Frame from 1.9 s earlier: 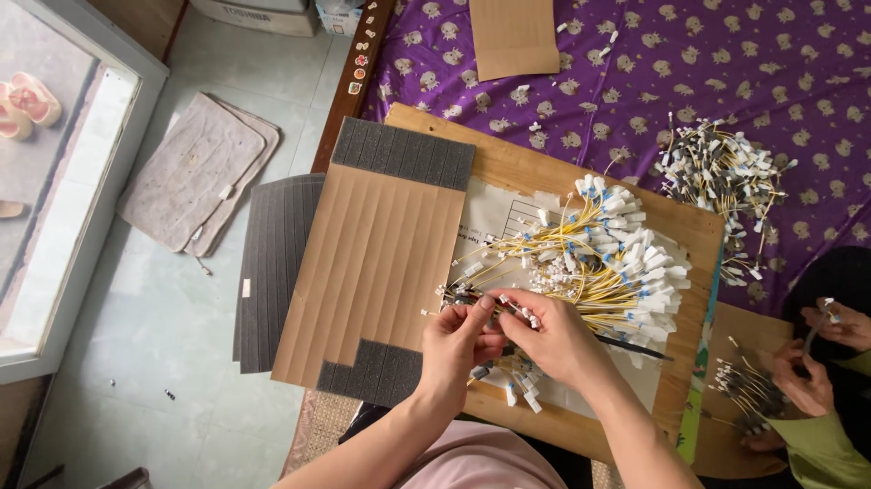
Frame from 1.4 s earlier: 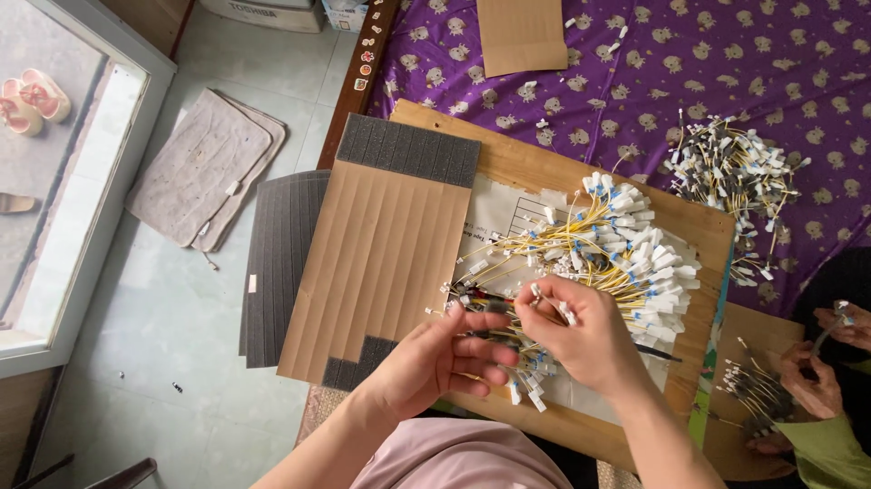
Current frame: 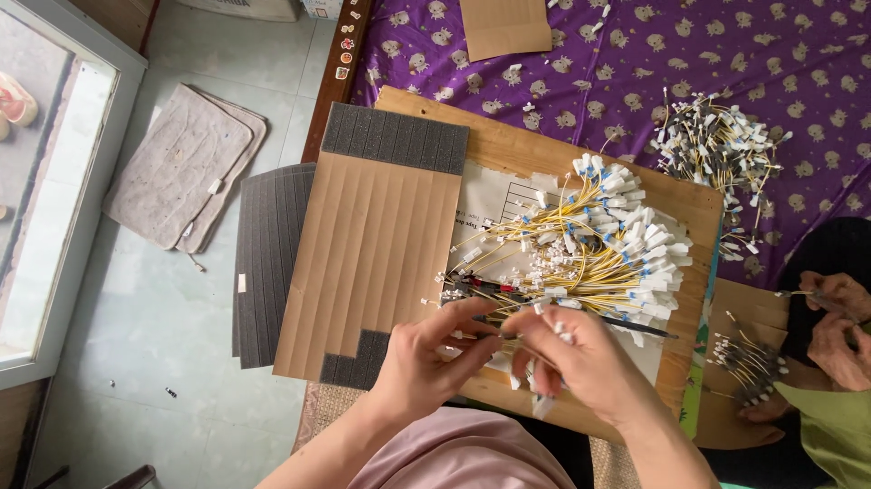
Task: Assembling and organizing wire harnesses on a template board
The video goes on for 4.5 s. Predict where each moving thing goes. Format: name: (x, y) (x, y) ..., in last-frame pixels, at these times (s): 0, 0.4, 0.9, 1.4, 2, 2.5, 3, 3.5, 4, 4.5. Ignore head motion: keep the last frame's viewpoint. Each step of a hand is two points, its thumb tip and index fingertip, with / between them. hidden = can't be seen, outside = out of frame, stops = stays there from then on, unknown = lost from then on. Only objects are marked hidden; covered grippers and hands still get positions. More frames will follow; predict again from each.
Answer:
small bunch of yellow wires with white connectors: (555, 325) (563, 321) (537, 294) (526, 300) (530, 302) (531, 303) (529, 304) (531, 305) (552, 331) (564, 355)
yellow wire with white connectors: hidden hidden (487, 284) (491, 289) (493, 292) (492, 295) (493, 297) (492, 298) (503, 322) (501, 324)
small grey foam pad: hidden hidden hidden hidden (351, 353) (459, 316) (483, 299) (487, 300) (495, 322) (492, 318)
left hand: (494, 345)/(495, 314) (508, 337)/(490, 302) (461, 273)/(457, 276) (373, 349)/(380, 318) (362, 367)/(345, 350) (455, 319)/(448, 301) (475, 308)/(468, 310) (478, 297)/(487, 324) (480, 309)/(508, 317) (489, 321)/(494, 317)
right hand: (519, 319)/(502, 338) (543, 320)/(527, 314) (504, 291)/(494, 291) (496, 298)/(497, 289) (499, 299)/(500, 290) (499, 303)/(497, 290) (501, 304)/(492, 294) (503, 304)/(504, 302) (509, 332)/(513, 340) (509, 337)/(509, 337)

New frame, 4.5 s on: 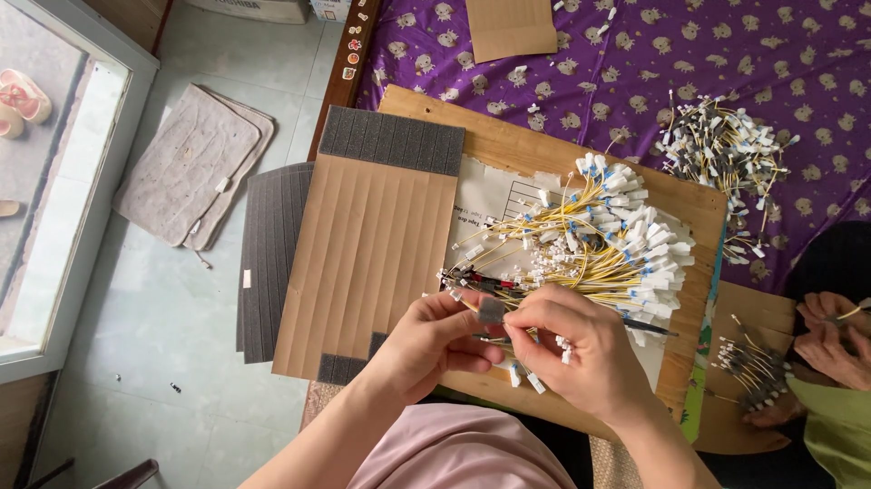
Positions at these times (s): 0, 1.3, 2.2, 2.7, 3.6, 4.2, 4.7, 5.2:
small bunch of yellow wires with white connectors: (562, 348) (542, 326) (528, 290) (535, 289) (532, 288) (564, 303) (571, 329) (568, 342)
yellow wire with white connectors: hidden hidden (493, 284) (498, 286) (496, 288) (501, 293) (509, 321) (509, 324)
small grey foam pad: hidden hidden hidden (406, 321) (488, 290) (492, 292) (498, 322) (496, 321)
left hand: (488, 314)/(494, 311) (525, 325)/(529, 304) (374, 358)/(379, 350) (404, 333)/(393, 332) (485, 297)/(477, 301) (459, 280)/(503, 303) (499, 341)/(498, 308) (476, 309)/(492, 276)
right hand: (508, 329)/(508, 329) (518, 331)/(503, 324) (500, 292)/(500, 290) (503, 296)/(500, 291) (501, 295)/(496, 290) (515, 302)/(512, 305) (522, 329)/(521, 337) (517, 336)/(516, 341)

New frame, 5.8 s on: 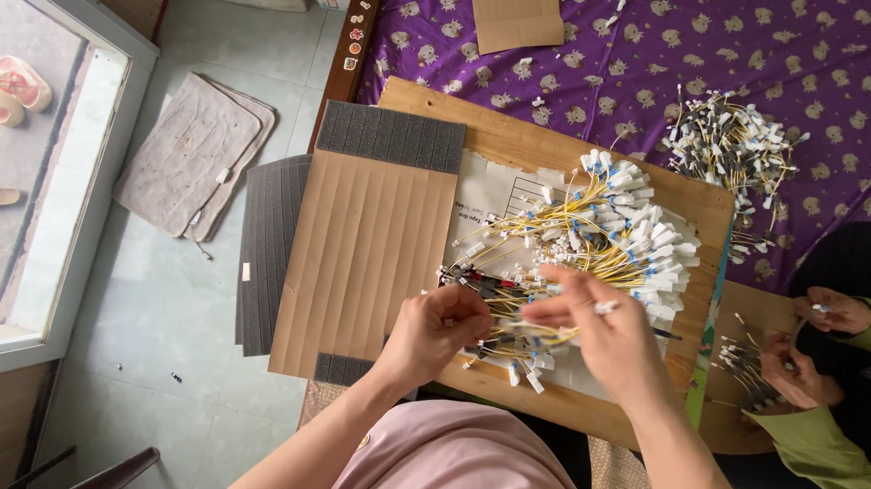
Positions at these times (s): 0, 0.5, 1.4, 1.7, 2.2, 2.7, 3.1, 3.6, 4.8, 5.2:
small bunch of yellow wires with white connectors: (600, 308) (518, 302) (519, 301) (519, 300) (522, 297) (525, 294) (525, 296) (527, 306) (549, 346) (545, 353)
yellow wire with white connectors: hidden hidden (472, 271) (493, 280) (494, 281) (497, 280) (498, 283) (497, 282) (506, 311) (503, 314)
small grey foam pad: hidden hidden hidden hidden (404, 358) (456, 299) (489, 286) (492, 281) (493, 307) (492, 310)
left hand: (489, 321)/(485, 323) (515, 313)/(507, 302) (462, 266)/(462, 267) (413, 305)/(417, 302) (389, 367)/(387, 348) (446, 306)/(431, 283) (482, 295)/(478, 298) (493, 279)/(479, 288) (448, 267)/(484, 272) (481, 295)/(483, 272)
right hand: (567, 283)/(537, 272) (509, 310)/(488, 267) (487, 283)/(474, 273) (503, 283)/(490, 268) (501, 287)/(491, 270) (505, 291)/(492, 273) (505, 290)/(492, 272) (512, 294)/(497, 272) (515, 319)/(513, 320) (515, 322)/(515, 328)

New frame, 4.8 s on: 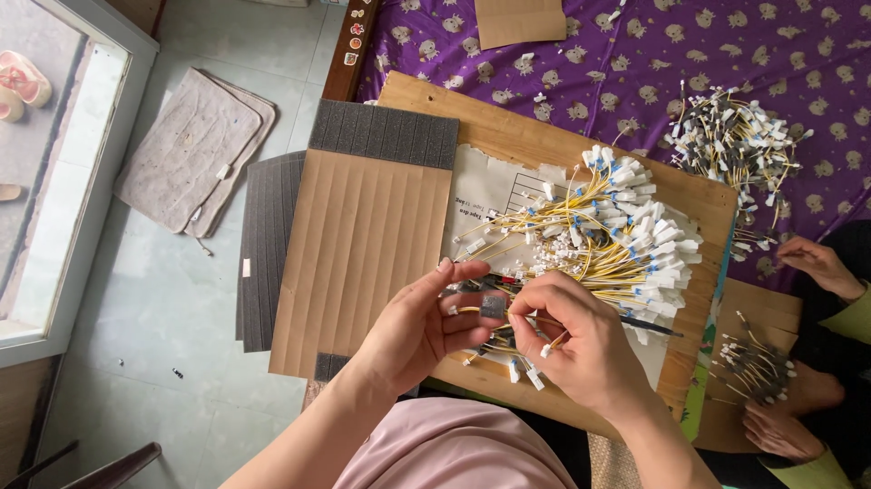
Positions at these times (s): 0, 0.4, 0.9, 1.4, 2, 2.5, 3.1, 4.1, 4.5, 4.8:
small bunch of yellow wires with white connectors: (550, 346) (546, 354) (547, 336) (582, 306) hidden hidden hidden hidden hidden hidden
yellow wire with white connectors: (506, 311) (504, 314) (502, 326) (508, 331) hidden hidden hidden hidden hidden hidden
yellow wire with white connectors: hidden hidden hidden hidden (480, 273) (480, 271) (500, 282) (499, 284) (499, 284) (506, 292)
small grey foam pad: (494, 307) (493, 310) (489, 325) hidden hidden hidden hidden hidden hidden hidden
small grey foam pad: hidden hidden hidden hidden hidden hidden (415, 360) (489, 286) (490, 282) (494, 290)
left hand: (448, 266)/(485, 271) (482, 295)/(484, 271) (498, 339)/(507, 276) (493, 324)/(491, 300) (462, 276)/(472, 268) (443, 277)/(445, 274) (403, 369)/(406, 354) (484, 293)/(480, 297) (494, 282)/(481, 286) (468, 294)/(509, 324)
right hand: (516, 319)/(514, 320) (516, 322)/(516, 328) (507, 325)/(513, 340) (559, 285)/(543, 267) (504, 283)/(483, 246) (503, 290)/(490, 267) (501, 295)/(507, 241) (507, 291)/(490, 274) (509, 299)/(498, 284) (517, 291)/(508, 292)

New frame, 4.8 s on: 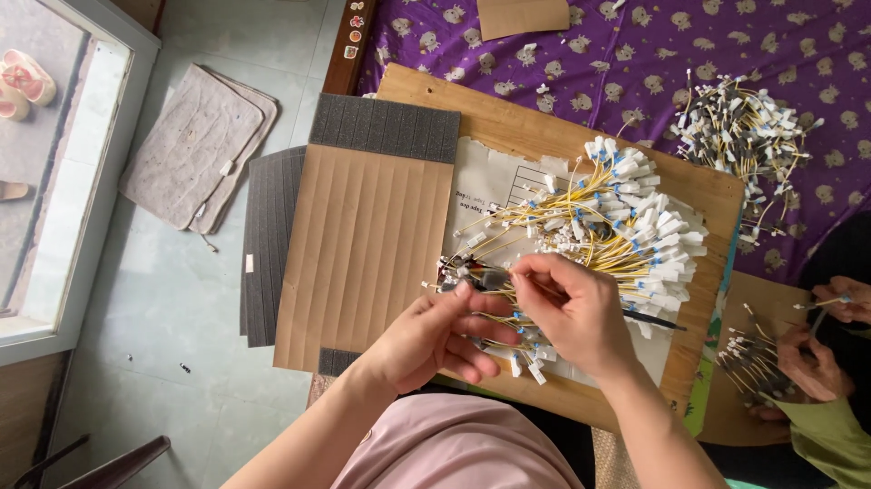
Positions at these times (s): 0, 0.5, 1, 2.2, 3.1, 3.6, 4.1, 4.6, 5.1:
yellow wire with white connectors: (508, 280) (511, 301) (511, 313) hidden hidden hidden hidden hidden hidden
yellow wire with white connectors: hidden hidden hidden (512, 203) (511, 268) (499, 282) (506, 288) (502, 286) (510, 293)
small grey foam pad: (495, 278) (498, 298) (496, 312) hidden hidden hidden hidden hidden hidden
small grey foam pad: hidden hidden hidden hidden (414, 319) (478, 315) (496, 292) stops
left hand: (469, 282)/(511, 313) (508, 313)/(500, 269) (491, 330)/(491, 255) (423, 360)/(428, 348) (415, 322)/(415, 319) (476, 322)/(461, 317) (491, 301)/(477, 304) (493, 289)/(483, 295) (452, 277)/(497, 293)
right hand: (518, 279)/(510, 280) (518, 307)/(515, 308) (514, 319)/(516, 332) (506, 192)/(503, 187) (514, 273)/(507, 272) (503, 293)/(496, 279) (509, 294)/(497, 279) (514, 301)/(505, 285) (512, 310)/(511, 312)

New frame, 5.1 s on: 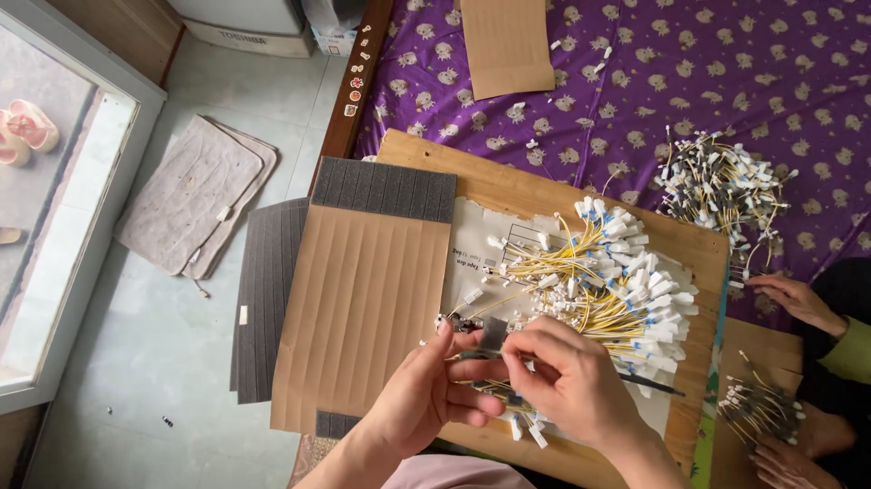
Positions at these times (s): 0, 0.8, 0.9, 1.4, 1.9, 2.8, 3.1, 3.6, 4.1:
brown backing sheet with grey foam pads: (366, 297) (366, 297) (366, 297) (366, 297) (366, 297) (368, 297) (372, 265) (386, 251) (383, 276)
yellow wire with white connectors: (504, 340) (507, 385) (505, 387) (506, 386) hidden hidden hidden hidden hidden
few yellow wires with white connectors: hidden hidden hidden hidden (586, 270) (569, 272) (568, 284) (579, 309) (599, 320)
small grey foam pad: (494, 334) (495, 374) (493, 377) (494, 385) hidden hidden hidden hidden hidden
left hand: (447, 324)/(491, 338) (457, 335)/(488, 335) (453, 331)/(489, 329) (491, 399)/(503, 345) (492, 385)/(501, 367) (342, 424)/(343, 389) (354, 364)/(351, 316) (384, 374)/(390, 351) (392, 413)/(365, 416)
right hand: (506, 357)/(505, 359) (520, 391)/(513, 393) (518, 388)/(514, 395) (513, 386)/(510, 401) (582, 280)/(581, 266) (577, 285)/(560, 270) (572, 283)/(562, 280) (579, 314)/(573, 315) (590, 342)/(553, 294)

